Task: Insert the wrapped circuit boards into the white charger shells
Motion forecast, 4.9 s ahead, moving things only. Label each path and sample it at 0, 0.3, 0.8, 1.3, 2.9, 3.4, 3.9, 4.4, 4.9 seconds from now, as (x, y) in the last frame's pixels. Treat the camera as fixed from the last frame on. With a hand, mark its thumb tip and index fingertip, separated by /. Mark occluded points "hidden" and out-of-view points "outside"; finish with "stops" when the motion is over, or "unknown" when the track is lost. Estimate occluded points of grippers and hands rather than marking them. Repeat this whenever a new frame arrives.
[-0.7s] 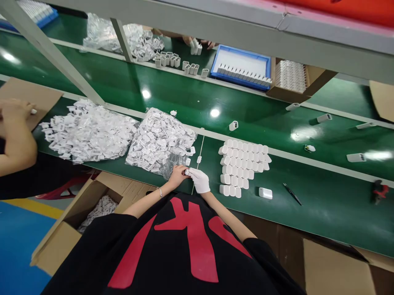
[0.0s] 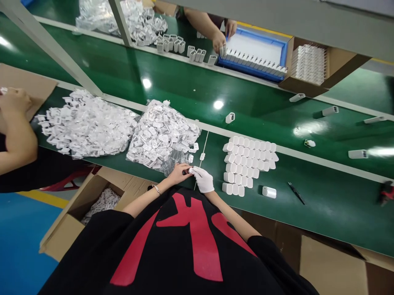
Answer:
white charger shell with board inside: (189, 171) (190, 170) (192, 170) (191, 169) (217, 133) (210, 143) stops
white charger shell with board inside: (297, 98) (297, 98) (297, 98) (297, 98) (297, 98) (269, 125) (241, 152) (214, 177) (207, 180)
left hand: (191, 172)/(193, 169) (190, 172)/(194, 170) (189, 167)/(194, 166) (191, 167)/(194, 166) (189, 161)/(191, 159) (188, 169)/(196, 163) (189, 166)/(193, 154) (194, 179)/(197, 172) (193, 172)/(194, 168)
right hand: (193, 170)/(190, 167) (193, 170)/(189, 168) (195, 170)/(191, 167) (193, 170)/(190, 166) (212, 132)/(211, 134) unknown

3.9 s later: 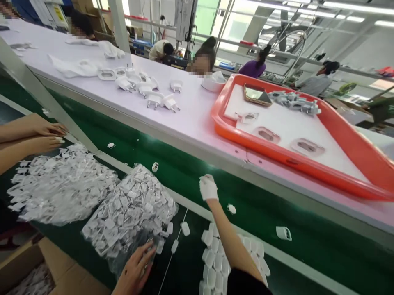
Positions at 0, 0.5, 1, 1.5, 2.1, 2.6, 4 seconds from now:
wrapped green circuit board: (111, 145) (111, 145) (111, 145) (111, 145) (111, 145) (111, 145) (120, 279)
left hand: (149, 264)/(158, 246) (152, 289)/(158, 274) (154, 273)/(157, 266) (159, 266)/(157, 263) (149, 265)/(156, 261) (155, 259)/(156, 258) outside/(119, 285)

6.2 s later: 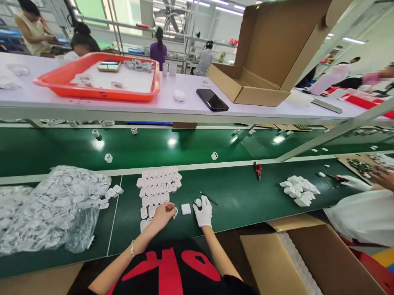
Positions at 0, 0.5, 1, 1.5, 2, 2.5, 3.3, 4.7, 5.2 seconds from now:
wrapped green circuit board: (198, 202) (199, 202) (188, 198) (198, 196) (209, 185) (209, 196) (194, 198) (174, 203) (175, 205)
wrapped green circuit board: (175, 212) (182, 200) stops
white charger shell: hidden hidden (174, 186) (176, 183) (190, 186) (191, 197) (188, 197) (171, 201) (172, 203)
black tweezers: (209, 198) (209, 198) (209, 198) (209, 198) (209, 198) (209, 198) (209, 198) (183, 185) (182, 187)
left hand: (175, 207)/(175, 205) (179, 202)/(182, 198) (174, 211)/(180, 208) (185, 187)/(186, 187) (195, 193)/(191, 179) (193, 201)/(199, 186) (192, 201)/(194, 186) (181, 201)/(177, 188) (181, 203)/(177, 188)
right hand: (195, 203)/(198, 196) (198, 203)/(197, 195) (187, 198)/(184, 193) (196, 196)/(197, 191) (212, 187)/(208, 174) (208, 202)/(214, 190) (193, 191)/(184, 181) (194, 186)/(184, 184) (191, 185)/(181, 185)

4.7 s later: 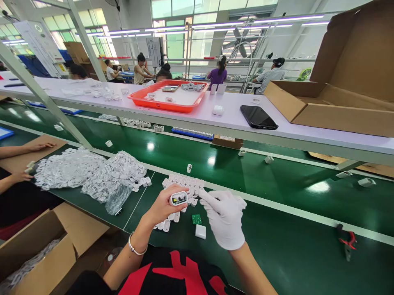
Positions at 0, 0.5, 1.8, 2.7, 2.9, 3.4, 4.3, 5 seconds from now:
wrapped green circuit board: (179, 198) (179, 199) (180, 205) (219, 163) (229, 165) (214, 170) stops
wrapped green circuit board: (196, 219) (196, 219) (196, 219) (196, 219) (196, 219) (196, 219) (210, 209) (204, 209)
white charger shell: (179, 198) (180, 197) (180, 203) (218, 164) (229, 166) (214, 170) stops
black tweezers: (200, 196) (197, 196) (195, 200) hidden hidden (216, 214) hidden hidden
left hand: (188, 203)/(189, 190) (187, 204)/(189, 190) (189, 212)/(190, 202) (180, 207)/(185, 200) (182, 209)/(187, 206) (197, 200)/(197, 201) (194, 212)/(202, 194) (193, 211)/(204, 195)
right hand: (206, 194)/(197, 188) (202, 192)/(193, 187) (194, 196)/(184, 195) (214, 177)/(214, 177) (227, 175)/(230, 176) (218, 221)/(222, 214) (215, 199)/(208, 195) (207, 213)/(205, 200)

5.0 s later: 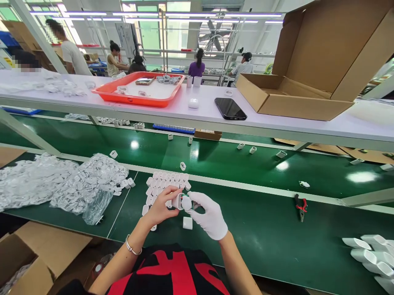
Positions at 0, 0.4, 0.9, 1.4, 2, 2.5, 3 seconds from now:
wrapped green circuit board: (187, 202) (180, 201) (175, 203) (170, 201) (170, 203) (166, 201) (176, 205)
white charger shell: (178, 201) (174, 200) (174, 204) (170, 201) (169, 202) (166, 200) (175, 204)
black tweezers: hidden hidden hidden (200, 204) (183, 194) (200, 209) (212, 219)
left hand: (176, 206)/(185, 189) (172, 205)/(183, 190) (174, 208)/(179, 193) (171, 208)/(175, 192) (170, 207)/(180, 189) (168, 206)/(178, 191) (172, 211)/(176, 185)
right hand: (188, 206)/(186, 195) (184, 203)/(178, 197) (179, 200)/(176, 183) (204, 200)/(204, 199) (191, 194)/(178, 194) (193, 191)/(184, 189) (188, 206)/(189, 195)

